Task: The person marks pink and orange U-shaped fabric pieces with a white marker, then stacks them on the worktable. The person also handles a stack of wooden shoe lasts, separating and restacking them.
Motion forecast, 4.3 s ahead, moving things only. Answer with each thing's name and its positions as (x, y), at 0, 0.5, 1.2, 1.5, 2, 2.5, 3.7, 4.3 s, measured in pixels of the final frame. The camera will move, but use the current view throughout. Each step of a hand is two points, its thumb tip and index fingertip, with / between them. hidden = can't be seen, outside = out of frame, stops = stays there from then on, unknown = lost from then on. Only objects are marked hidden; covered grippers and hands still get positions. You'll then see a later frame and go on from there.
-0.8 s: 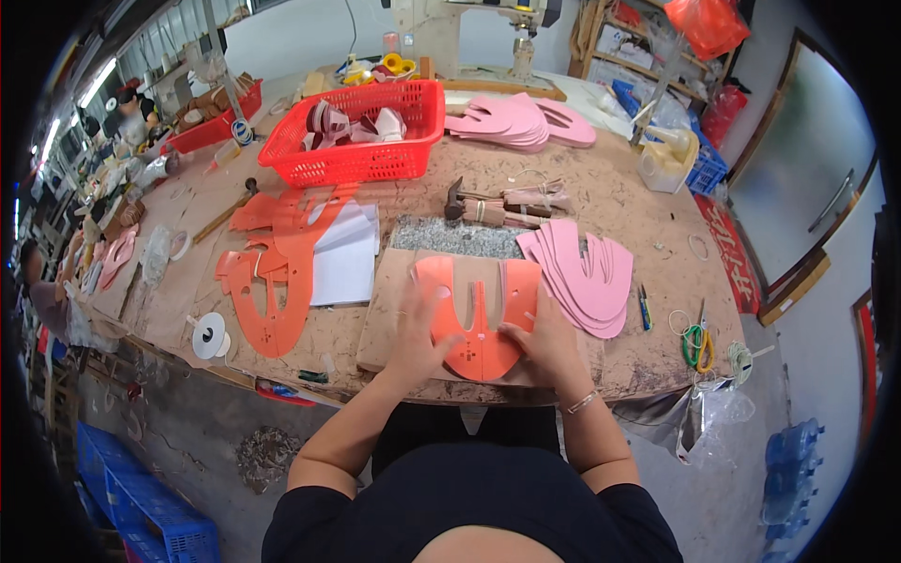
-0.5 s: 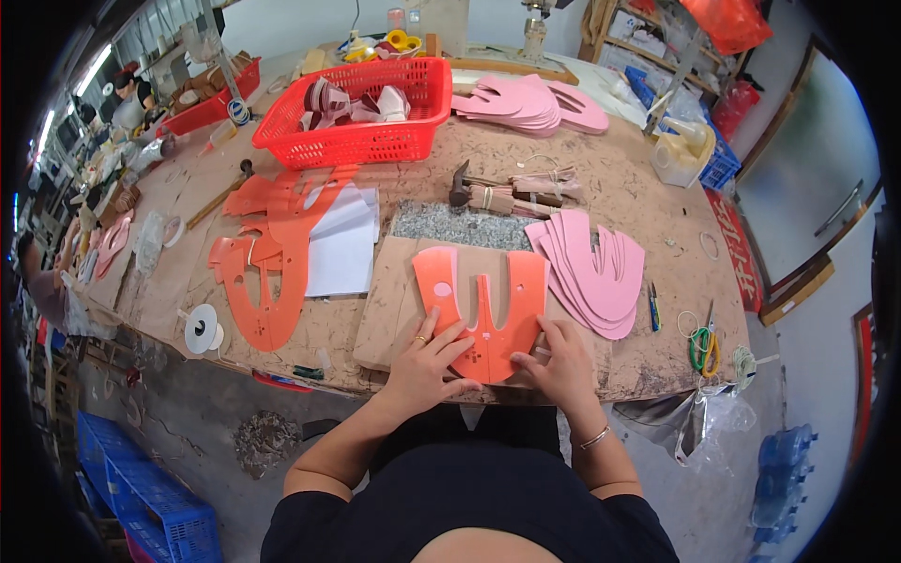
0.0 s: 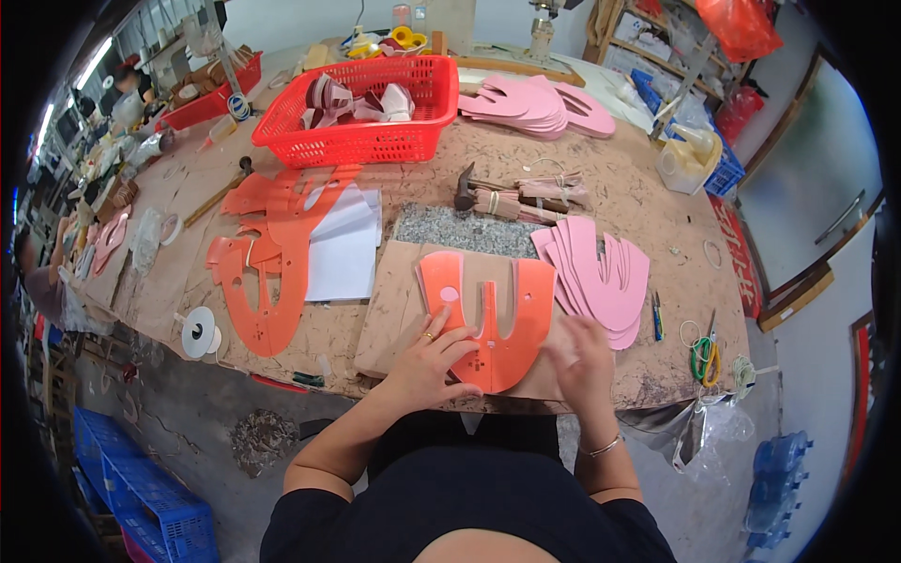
thin white marker: (559, 352) (510, 290) (460, 229) (468, 252) (471, 278) (510, 323) (560, 327) (508, 327)
right hand: (547, 348)/(564, 321) (501, 278)/(503, 273) (459, 228)/(464, 225) (461, 253)/(466, 251) (471, 264)/(470, 264) (496, 318)/(498, 312) (571, 312)/(559, 307) (496, 323)/(495, 318)

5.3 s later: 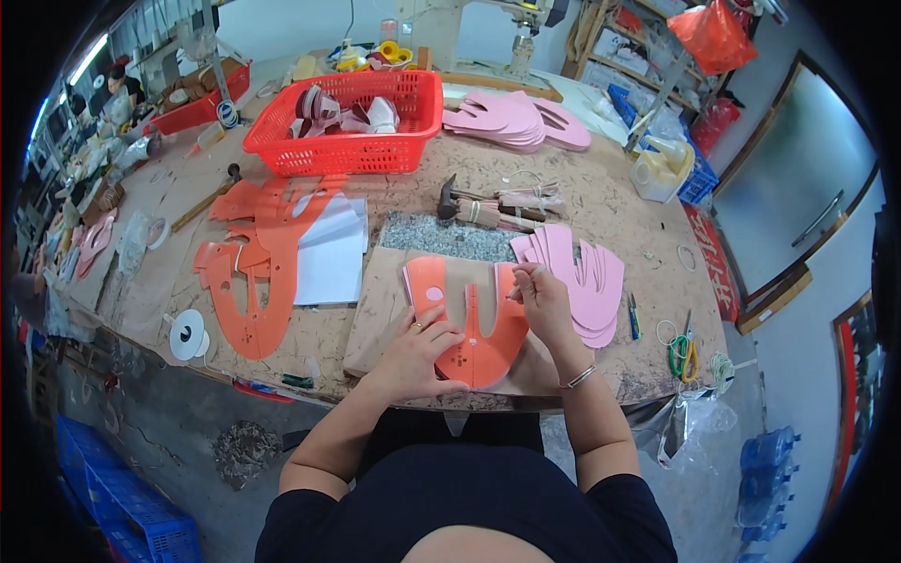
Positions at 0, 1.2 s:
thin white marker: (524, 279) (583, 330)
left hand: (463, 388)/(458, 340) (452, 377)/(458, 366)
right hand: (518, 273)/(515, 272) (585, 321)/(568, 318)

